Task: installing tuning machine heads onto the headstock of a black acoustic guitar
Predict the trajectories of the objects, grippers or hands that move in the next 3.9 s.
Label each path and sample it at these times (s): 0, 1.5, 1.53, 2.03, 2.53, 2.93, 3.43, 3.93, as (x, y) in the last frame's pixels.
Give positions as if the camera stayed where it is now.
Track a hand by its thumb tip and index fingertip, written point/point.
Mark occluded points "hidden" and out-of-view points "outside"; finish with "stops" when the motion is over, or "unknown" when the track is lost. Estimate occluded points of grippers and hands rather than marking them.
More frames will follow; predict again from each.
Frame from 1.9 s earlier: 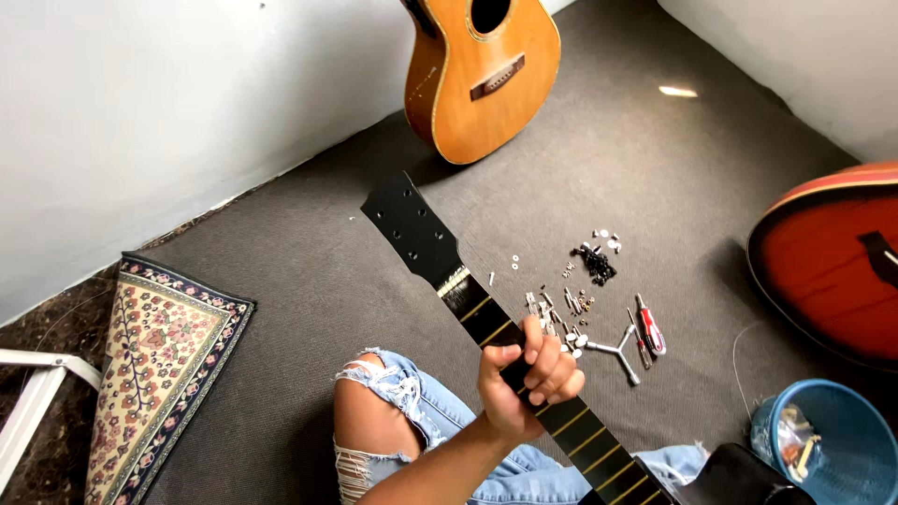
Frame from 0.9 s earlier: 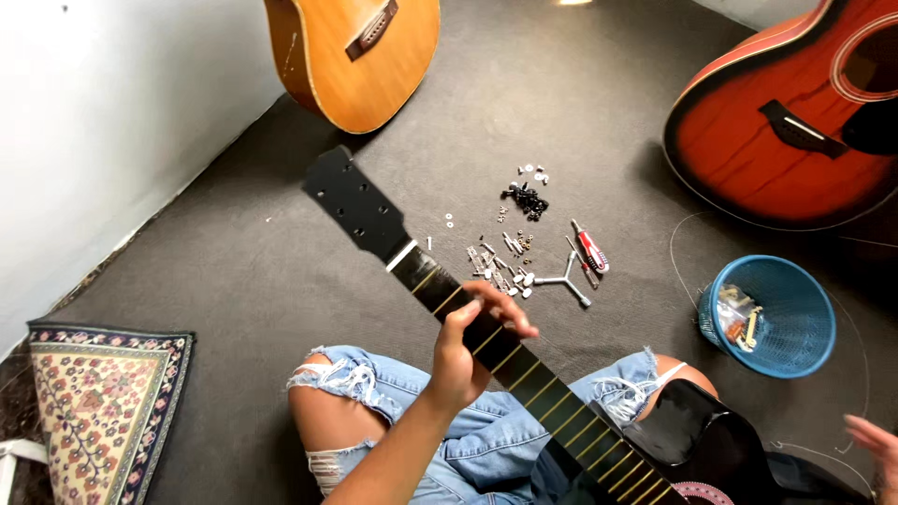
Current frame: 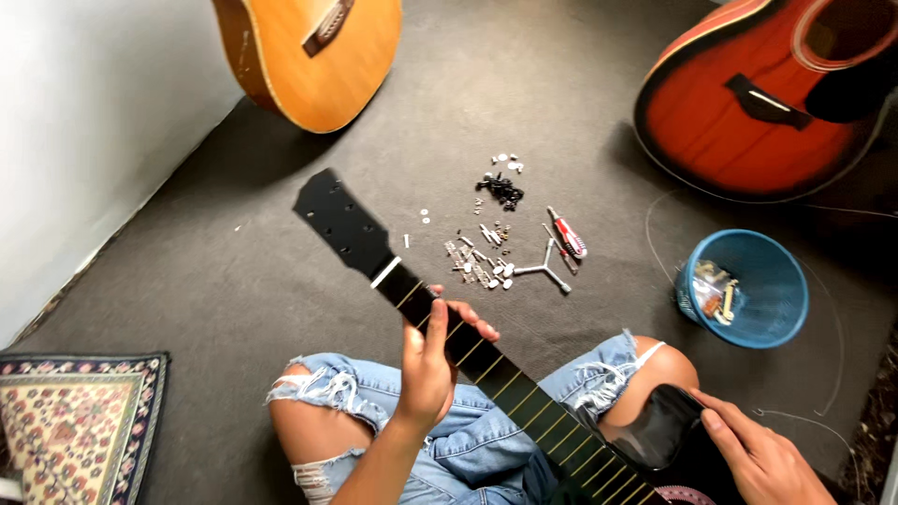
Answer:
black acoustic guitar: (526, 404) (473, 419) (473, 417) (453, 404) (439, 377) (431, 369) (454, 380) (510, 387)
left hand: (438, 307)/(444, 296) (409, 360)/(435, 370) (411, 361)/(437, 371) (427, 363)/(450, 370) (354, 358)/(376, 321) (304, 275)/(342, 261) (290, 287)/(333, 265) (301, 315)/(362, 293)
right hand: (712, 413)/(690, 391) (466, 280)/(464, 270) (464, 280)/(465, 271) (460, 284)/(463, 273) (469, 292)/(460, 270) (496, 326)/(487, 298) (488, 374)/(479, 348) (699, 280)/(712, 282)

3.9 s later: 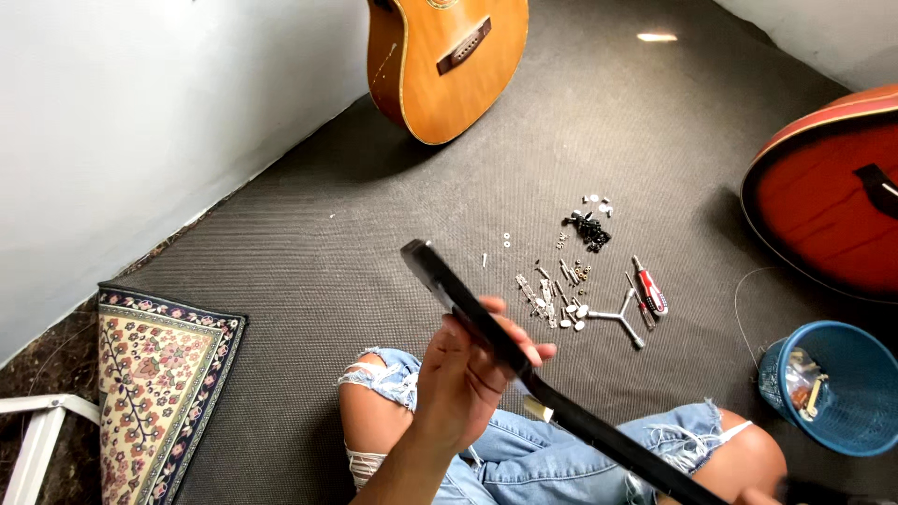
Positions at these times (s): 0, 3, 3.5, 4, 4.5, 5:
black acoustic guitar: (603, 438) (572, 411) (548, 401) (546, 409) (551, 415) (524, 386)
left hand: (452, 323)/(507, 314) (435, 283)/(471, 266) (389, 289)/(424, 257) (365, 300)/(405, 265) (366, 296)/(410, 270) (367, 294)/(413, 266)

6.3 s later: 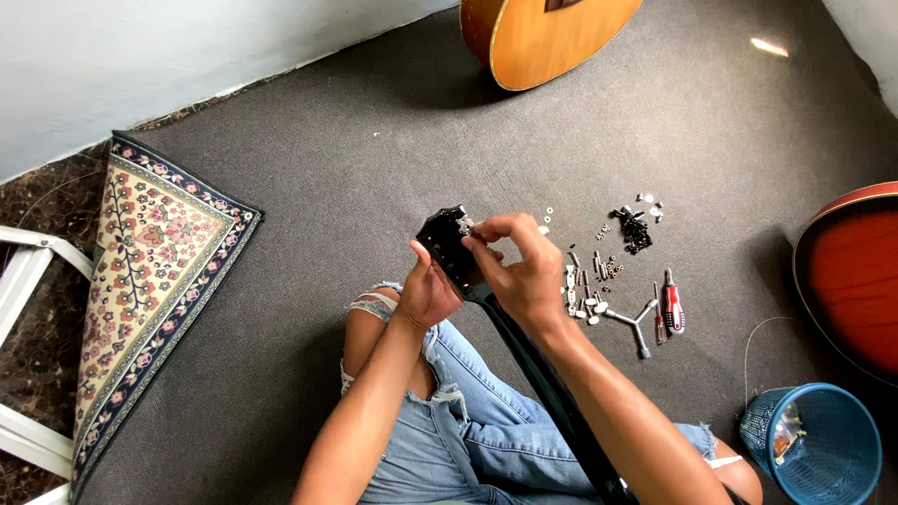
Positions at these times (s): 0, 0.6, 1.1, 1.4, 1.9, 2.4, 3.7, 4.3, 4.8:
metal tuning machine plate: (470, 231) (463, 236) (477, 249) (472, 253) (496, 238) (510, 292) hidden (504, 269) (464, 256)
left hand: (415, 239)/(464, 225) (442, 240)/(451, 225) (477, 245)/(471, 225) (467, 249)/(459, 228) (468, 253)/(455, 227) (457, 246)/(455, 223) (447, 256)/(444, 235) (449, 252)/(442, 233) (441, 253)/(437, 234)
right hand: (468, 237)/(478, 231) (466, 246)/(466, 243) (489, 295)/(502, 250) (484, 293)/(498, 273) (508, 276)/(515, 265) (507, 260)/(505, 253) (578, 356)/(585, 347) (493, 258)/(481, 249) (463, 254)/(461, 238)

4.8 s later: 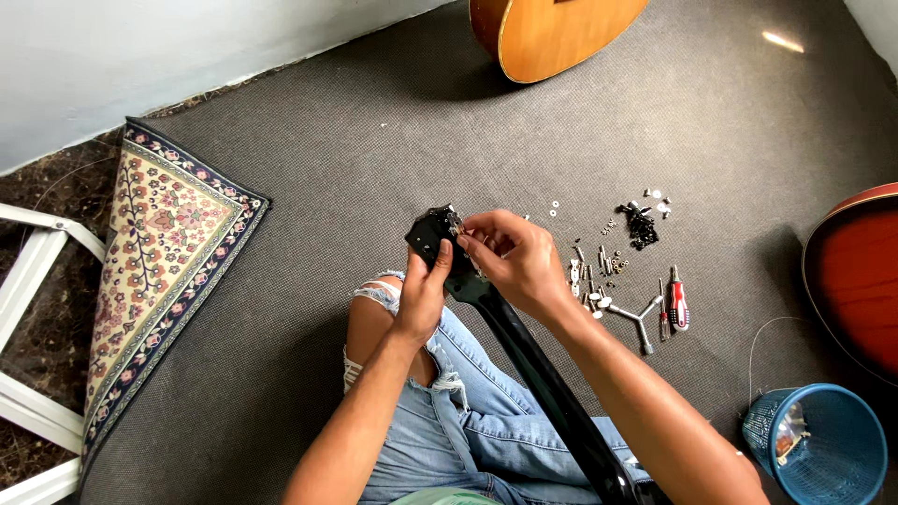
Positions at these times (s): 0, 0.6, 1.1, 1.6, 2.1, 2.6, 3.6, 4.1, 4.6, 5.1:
metal tuning machine plate: (467, 245) (465, 252) (470, 252) (469, 250) (468, 250) (469, 250) (469, 250) (469, 251) (471, 249) (484, 237)
left hand: (444, 243)/(442, 224) (470, 249)/(453, 229) (465, 248)/(455, 226) stops
right hand: (466, 243)/(464, 227) (467, 245)/(467, 238) (478, 297)/(491, 267) (483, 288)/(494, 276) (484, 284)/(496, 275) (486, 285)/(496, 276) (485, 284)/(497, 277) (486, 285)/(497, 277) (484, 290)/(499, 275) (503, 277)/(509, 263)

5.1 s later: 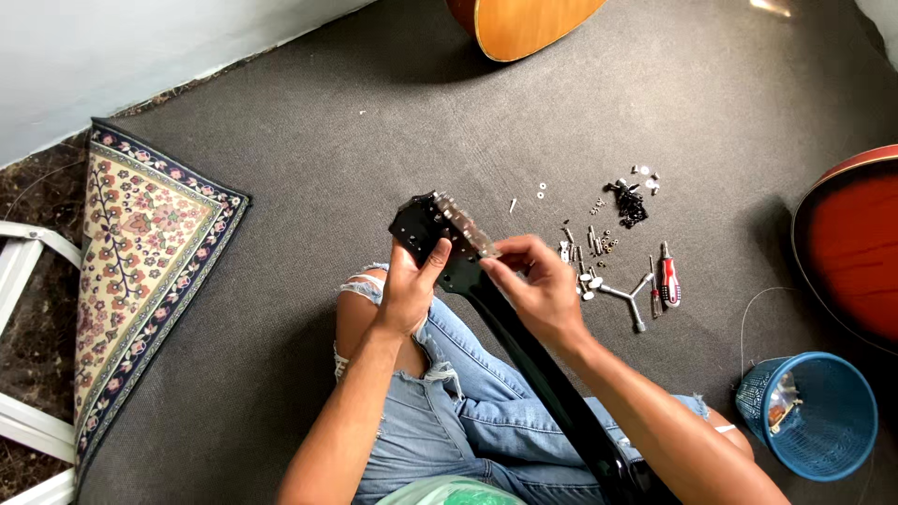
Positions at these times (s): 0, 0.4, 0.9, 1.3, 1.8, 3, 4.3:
metal tuning machine plate: (466, 227) (484, 235) (454, 236) (456, 238) (449, 240) (449, 234) (451, 233)
left hand: (445, 239)/(437, 216) (433, 237)/(431, 214) (460, 245)/(440, 207) (461, 248)/(444, 216) (451, 231)/(441, 217) (445, 225)/(443, 216) (442, 224)/(442, 216)
right hand: (487, 267)/(493, 252) (522, 234)/(525, 223) (448, 218)/(440, 200) (475, 276)/(476, 249) (468, 274)/(469, 260) (468, 270)/(474, 258) (470, 270)/(476, 258)

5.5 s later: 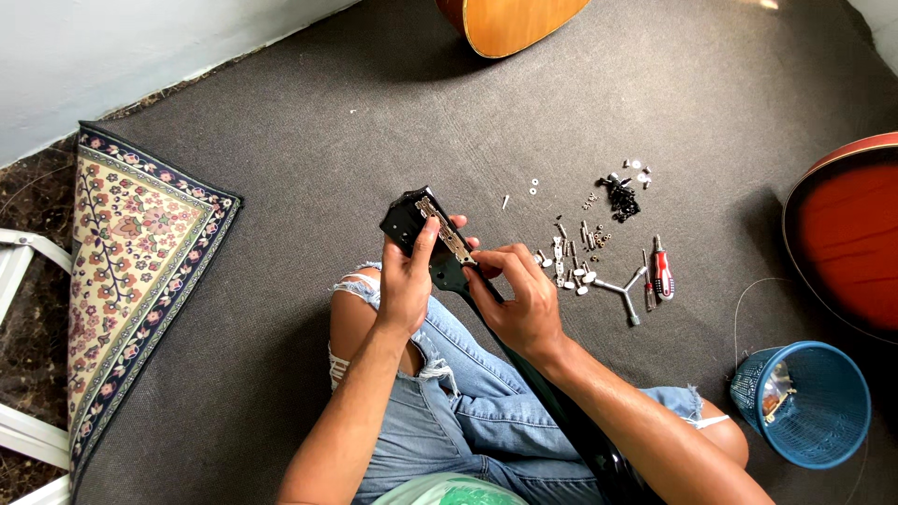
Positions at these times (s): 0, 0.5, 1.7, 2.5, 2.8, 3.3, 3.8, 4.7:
black acoustic guitar: (544, 391) (545, 392) (543, 391) (543, 390) (549, 387) (573, 404) (568, 402) (552, 382)
metal tuning machine plate: (443, 230) (444, 231) (442, 228) (441, 228) (444, 231) (445, 234) (431, 238) (419, 237)
left hand: (434, 222)/(433, 212) (434, 221)/(435, 212) (458, 244)/(433, 213) (456, 242)/(429, 213) (458, 245)/(432, 212) (455, 248)/(436, 211) (441, 249)/(421, 209) (428, 246)/(411, 211)
right hand: (464, 269)/(472, 257) (464, 269)/(468, 256) (470, 269)/(461, 260) (469, 268)/(462, 260) (480, 266)/(476, 261) (655, 186)/(649, 183) (615, 245)/(610, 235) (593, 210)/(586, 210)

